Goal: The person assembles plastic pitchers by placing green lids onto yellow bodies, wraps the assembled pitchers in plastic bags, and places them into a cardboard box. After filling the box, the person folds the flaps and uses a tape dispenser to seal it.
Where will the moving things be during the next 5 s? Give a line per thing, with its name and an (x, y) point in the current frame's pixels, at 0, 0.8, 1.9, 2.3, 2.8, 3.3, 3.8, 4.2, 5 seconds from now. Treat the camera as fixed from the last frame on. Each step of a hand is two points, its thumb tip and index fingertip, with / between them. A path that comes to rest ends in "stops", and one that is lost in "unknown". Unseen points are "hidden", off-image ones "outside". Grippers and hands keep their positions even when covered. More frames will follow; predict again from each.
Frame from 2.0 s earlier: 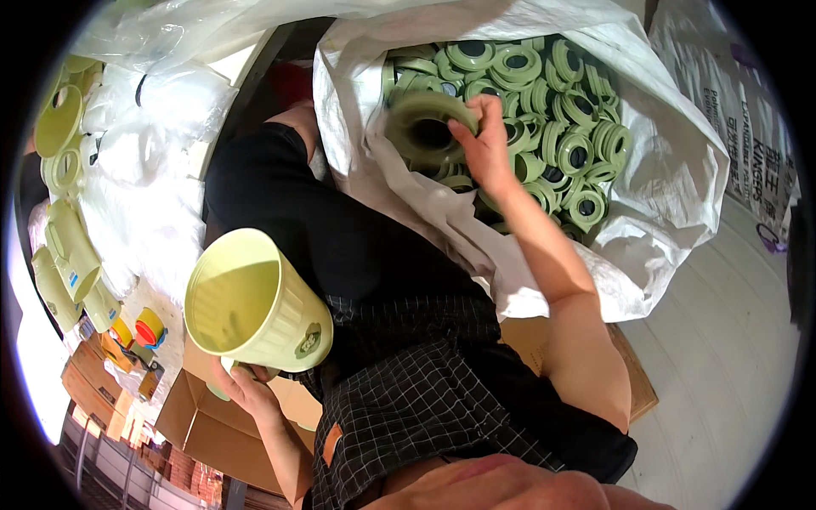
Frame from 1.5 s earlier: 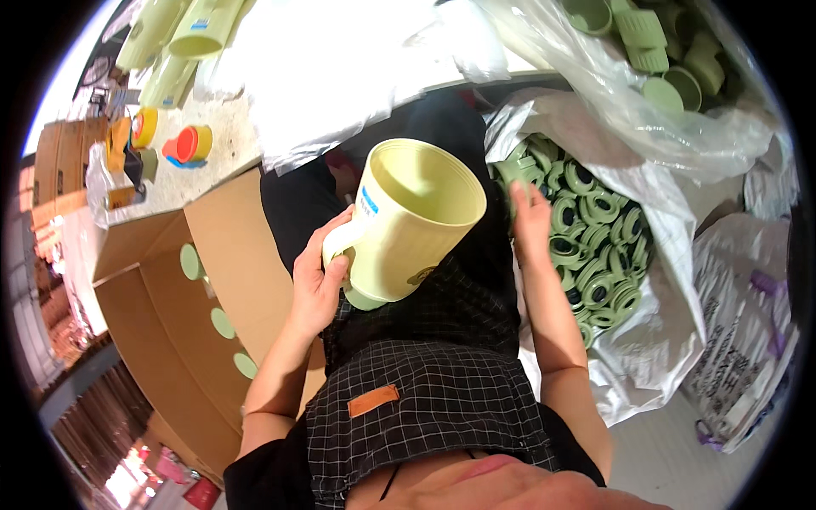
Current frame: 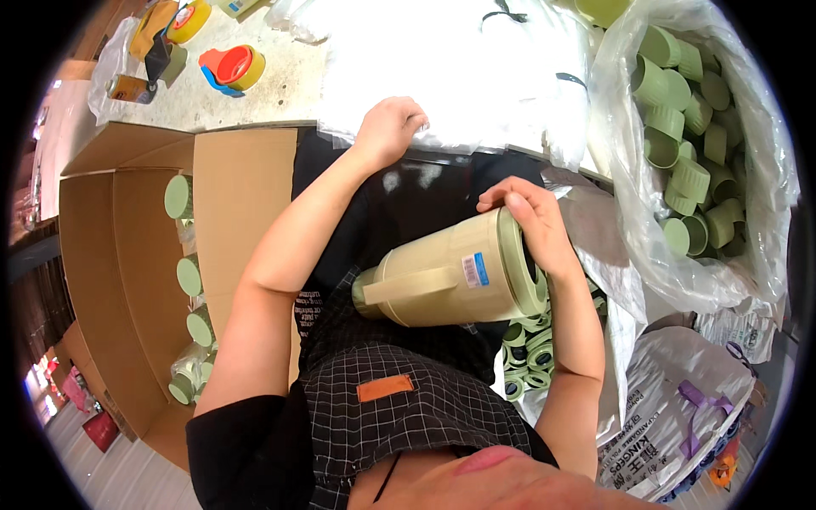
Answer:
yellow pitcher body: (440, 274) (432, 272) (152, 316) (200, 334) hidden hidden hidden hidden hidden
green ring lid with black center: (523, 261) (515, 236) hidden hidden hidden hidden hidden hidden hidden
clear plastic bag: (408, 96) (516, 149) (150, 313) (203, 335) hidden hidden hidden hidden hidden
yellow pitcher body: hidden outside outside outside outside (562, 348) (357, 266) (395, 220) (354, 220)
green ribbed cap: hidden hidden hidden hidden hidden hidden (497, 335) (520, 280) (391, 279)
left hand: (422, 123)/(420, 124) (447, 124)/(458, 144) (174, 354)/(173, 344) (218, 345)/(229, 340) (193, 291)/(179, 280) (556, 294)/(591, 242) (360, 201)/(362, 181) (324, 190)/(342, 183) (192, 162)/(246, 74)
right hand: (503, 201)/(485, 204) (561, 162)/(563, 155) (280, 370)/(228, 335) (439, 201)/(438, 170) outside (596, 271)/(602, 257) (526, 335)/(510, 337) (564, 296)/(548, 265) (479, 293)/(437, 278)

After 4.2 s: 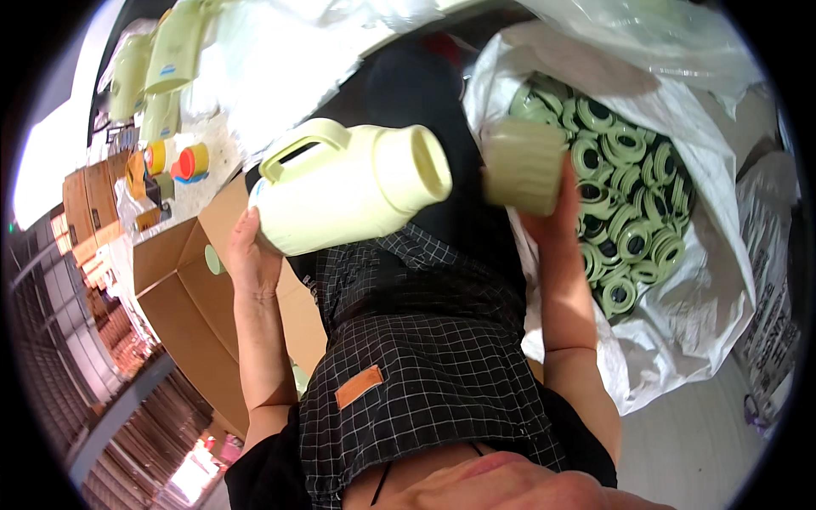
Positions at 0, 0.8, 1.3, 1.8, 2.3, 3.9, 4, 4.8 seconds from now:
yellow pitcher body: (347, 186) (261, 218) (329, 189) (346, 191) (395, 211) (370, 212) stops
green ribbed cap: (524, 166) (393, 232) (345, 267) (351, 272) (381, 274) (353, 269) stops
green ring lid with black center: hidden hidden (557, 244) (491, 175) (457, 153) (329, 163) (322, 166) (322, 166)
clear plastic bag: hidden hidden hidden hidden hidden (260, 115) (230, 127) (344, 97)
left hand: (252, 209)/(272, 193) (135, 260)/(146, 204) (252, 181)/(255, 139) (286, 226)/(292, 201) (320, 245)/(328, 219) (297, 102)/(303, 105) (274, 100)/(284, 99) (341, 112)/(327, 96)
right hand: (561, 156)/(526, 132) (419, 208)/(381, 216) (539, 251)/(539, 250) (529, 157)/(526, 145) (472, 188)/(474, 144) (383, 102)/(381, 96) (378, 87)/(375, 74) (505, 67)/(506, 68)

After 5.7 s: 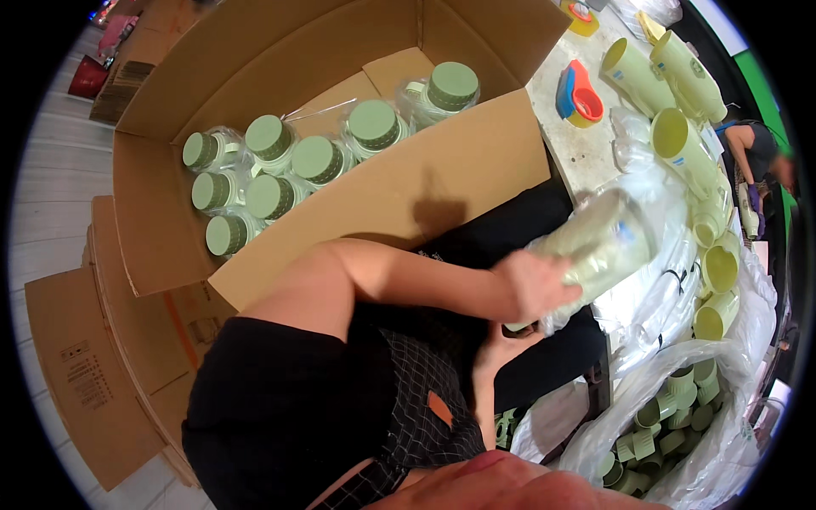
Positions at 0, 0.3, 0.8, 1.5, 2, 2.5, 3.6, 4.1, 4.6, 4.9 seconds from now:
yellow pitcher body: (593, 249) (419, 75) (305, 110) stops
clear plastic bag: (597, 245) (419, 84) (307, 116) (317, 118) stops
yellow pitcher body: hidden hidden hidden (692, 229) (694, 210) (639, 218) (547, 357) (562, 345) (531, 363) (534, 361)
green ribbed cap: hidden hidden hidden hidden (664, 422) (576, 406) (492, 367) (481, 356) (469, 345) (468, 330)
green ring lid with black center: hidden hidden hidden hidden hidden hidden (512, 400) (520, 392) (528, 384) (558, 394)
left hand: (548, 300)/(561, 289) (365, 111)/(369, 93) (296, 135)/(295, 141) (564, 189)/(570, 157) (662, 222)/(660, 205) (653, 191)/(646, 178) (607, 330)/(603, 321) (540, 343)/(577, 317) (532, 344)/(553, 327) (536, 341)/(553, 325)
right hand: (505, 303)/(540, 299) (459, 256)/(508, 236) (565, 311)/(578, 302) (697, 250)/(719, 270) (663, 414)/(674, 433) (560, 399)/(587, 425) (505, 396)/(511, 399) (438, 394)/(449, 394) (536, 396)/(545, 394) (555, 409)/(552, 397)

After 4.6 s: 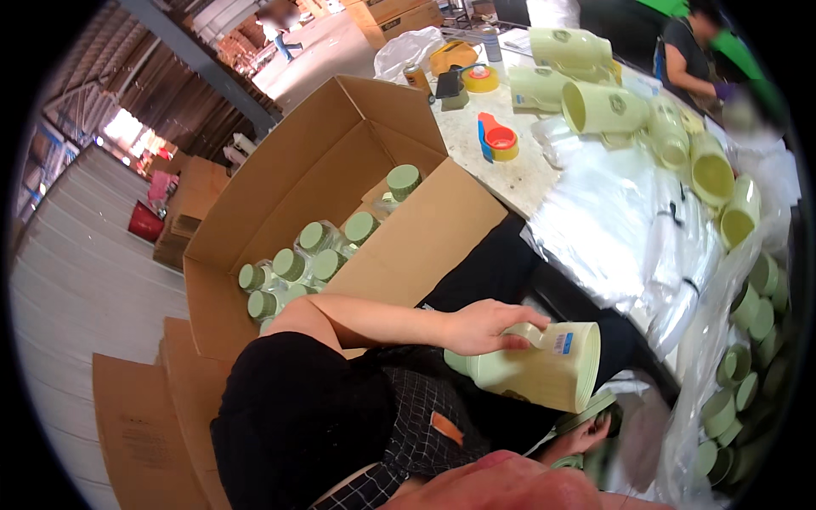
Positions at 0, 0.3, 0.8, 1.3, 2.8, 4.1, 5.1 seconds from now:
yellow pitcher body: (535, 365) (530, 357) (517, 357) (538, 351) (558, 344) (456, 219) (293, 224)
green ribbed cap: (456, 358) (449, 343) hidden hidden (496, 330) stops
green ring lid with black center: (584, 414) (612, 406) (575, 355) (595, 354) (605, 353) hidden hidden
clear plastic bag: hidden hidden hidden (590, 222) (639, 312) (461, 201) (298, 226)
left hand: (524, 343)/(543, 322) (521, 336)/(540, 318) (510, 331)/(532, 320) (519, 340)/(538, 323) (625, 309)/(624, 318) (398, 275)/(403, 256) (342, 209)/(339, 197)
right hand: (597, 423)/(610, 419) (614, 421)/(611, 414) (553, 394)/(585, 358) (587, 367)/(605, 351) (624, 325)/(627, 318) (443, 334)/(467, 290) (503, 278)/(509, 259)

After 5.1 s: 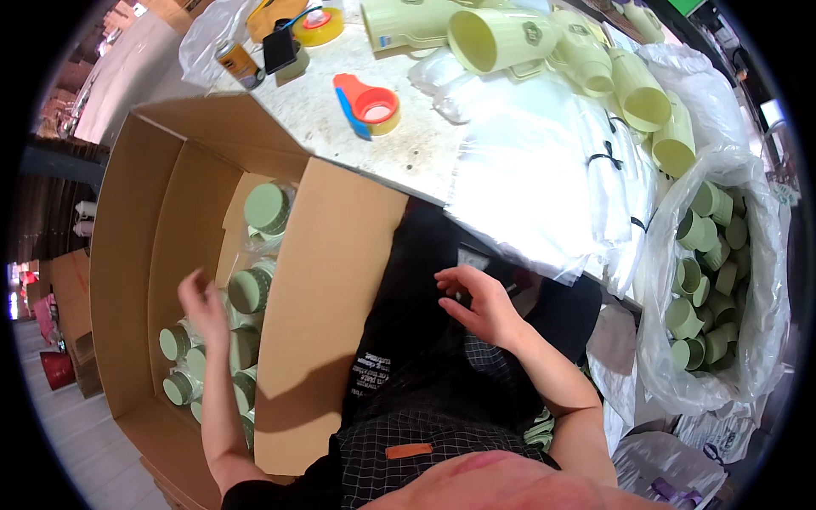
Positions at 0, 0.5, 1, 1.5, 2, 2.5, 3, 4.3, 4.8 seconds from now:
yellow pitcher body: (504, 40) (527, 35) (517, 216) (561, 333) (576, 356) (493, 315) (516, 320) (511, 387) (518, 377)
green ribbed cap: hidden (696, 321) (674, 292) (585, 347) (526, 400) hidden hidden (444, 401) hidden
green ring lid with black center: hidden hidden hidden hidden (558, 382) (553, 360) (548, 343) (575, 385) (592, 372)
left hand: (216, 289)/(205, 276) (471, 44)/(454, 41) (407, 167)/(423, 159) (413, 261)/(429, 248) (532, 335)/(557, 283) (451, 307)/(453, 293) (477, 306)/(479, 291) (490, 367)/(504, 350) (494, 366)/(504, 344)
right hand: (445, 303)/(443, 278) (655, 309)/(673, 301) (674, 300)/(682, 285) (578, 343)/(578, 311) (554, 386)/(557, 381) (497, 340)/(497, 341) (537, 357)/(545, 354) (551, 422)/(577, 381) (567, 398)/(599, 368)

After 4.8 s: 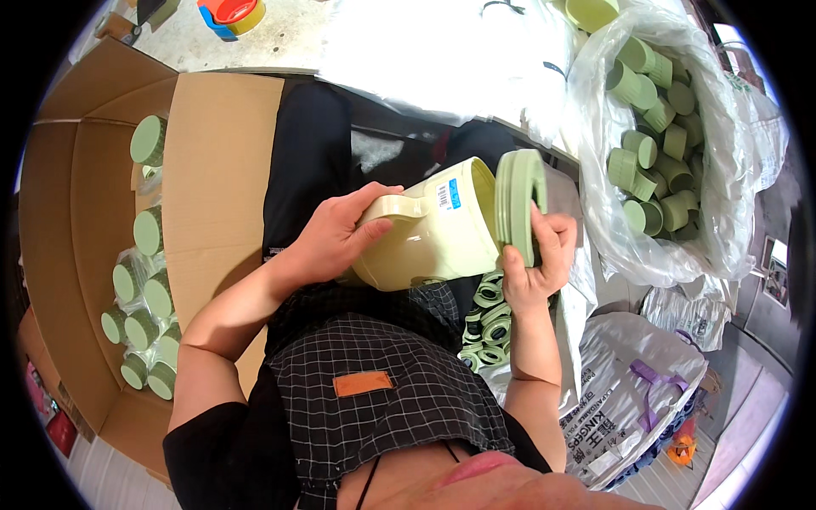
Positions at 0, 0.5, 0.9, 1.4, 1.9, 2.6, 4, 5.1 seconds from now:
yellow pitcher body: (427, 229) (428, 243) (431, 238) (474, 206) (440, 209) (432, 217) (145, 219) hidden
green ribbed cap: hidden hidden hidden hidden (366, 249) (350, 254) (132, 221) hidden
green ring lid with black center: (520, 208) (504, 229) (498, 210) (498, 189) (507, 187) (510, 190) hidden hidden
clear plastic bag: hidden hidden hidden (437, 53) (423, 73) (511, 136) (149, 214) hidden
left hand: (392, 221)/(403, 196) (396, 247)/(399, 209) (399, 262)/(403, 214) (471, 203)/(481, 190) (419, 85)/(411, 87) (478, 104)/(473, 110) (139, 266)/(130, 266) unknown
right hand: (497, 246)/(530, 205) (493, 270)/(509, 221) (490, 229)/(498, 191) (496, 207)/(498, 173) (498, 165)/(497, 141) (544, 153)/(549, 151) (327, 244)/(313, 222) (587, 163)/(613, 164)

